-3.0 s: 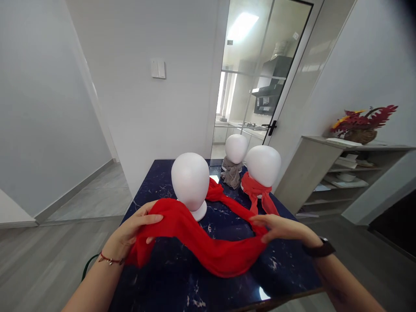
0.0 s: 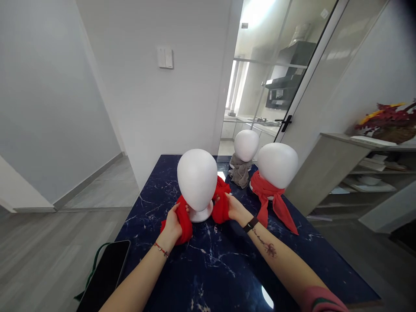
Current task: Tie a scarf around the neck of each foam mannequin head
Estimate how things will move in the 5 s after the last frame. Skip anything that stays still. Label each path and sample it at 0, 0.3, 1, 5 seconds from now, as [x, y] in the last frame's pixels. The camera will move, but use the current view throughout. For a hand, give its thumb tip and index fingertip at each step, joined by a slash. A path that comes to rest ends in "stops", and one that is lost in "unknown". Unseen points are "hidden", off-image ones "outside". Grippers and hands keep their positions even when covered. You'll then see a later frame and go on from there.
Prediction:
bright red scarf: [220, 205] [219, 209] [219, 222] [253, 210]
left hand: [183, 204]/[186, 202] [183, 209]/[187, 204] [191, 216]/[198, 209] [187, 214]/[193, 215]

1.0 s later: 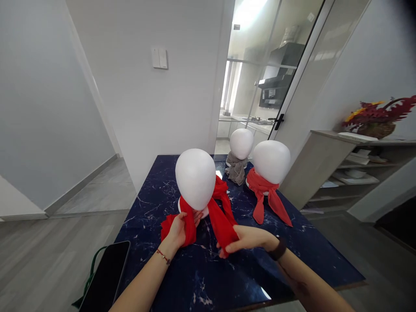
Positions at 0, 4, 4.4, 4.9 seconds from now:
bright red scarf: [218, 218] [250, 205] [187, 175] [208, 227]
left hand: [191, 215]/[197, 208] [187, 213]/[192, 213] [190, 213]/[198, 217] [191, 208]/[195, 217]
right hand: [229, 252]/[220, 252] [313, 221]/[291, 206] [197, 140]/[197, 139] [197, 150]/[201, 152]

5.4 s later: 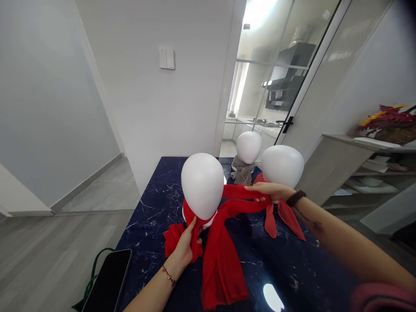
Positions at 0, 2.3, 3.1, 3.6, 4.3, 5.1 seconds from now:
bright red scarf: [216, 232] [172, 251] [189, 264] [222, 213] [192, 226] [205, 233]
right hand: [248, 187]/[255, 197] [160, 204]/[151, 204] outside [268, 190]/[260, 197] unknown

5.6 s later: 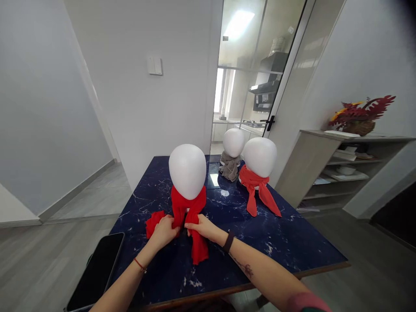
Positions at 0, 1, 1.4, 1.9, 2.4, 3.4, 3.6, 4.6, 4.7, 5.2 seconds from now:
bright red scarf: [189, 213] [188, 223] [191, 223] [193, 221] [193, 226] [191, 218] [192, 218] [188, 215] [190, 215] [186, 210]
left hand: [180, 224]/[176, 223] [187, 231]/[189, 219] [197, 225]/[196, 214] [199, 222]/[192, 210] [192, 214]/[195, 214] [192, 216]/[192, 212] [192, 214]/[194, 212] [194, 217]/[193, 206] [196, 217]/[195, 208] [191, 220]/[184, 218]
right hand: [185, 224]/[189, 232] [185, 225]/[186, 228] [186, 232]/[185, 229] [201, 213]/[199, 219] [206, 252]/[207, 252] [200, 203]/[196, 202] [203, 198]/[199, 202] [195, 212]/[195, 205] [199, 206]/[198, 204] [215, 186]/[218, 184]

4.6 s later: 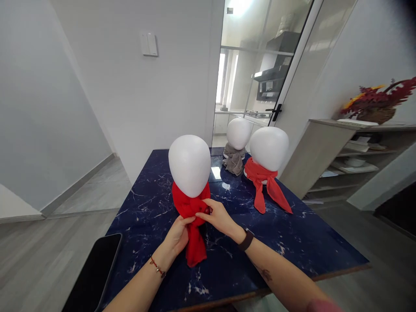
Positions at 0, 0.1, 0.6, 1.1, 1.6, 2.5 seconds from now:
bright red scarf: [191, 214] [193, 214] [189, 209] [189, 205] [197, 216] [196, 218]
left hand: [198, 217]/[197, 205] [200, 217]/[198, 207] [194, 220]/[186, 217] [190, 219]/[184, 216] [194, 216]/[191, 213] [185, 212]/[184, 210]
right hand: [199, 212]/[199, 203] [203, 205]/[201, 202] [220, 182]/[223, 179] [226, 179]/[226, 175] [222, 255]/[200, 237] [207, 211]/[210, 216]

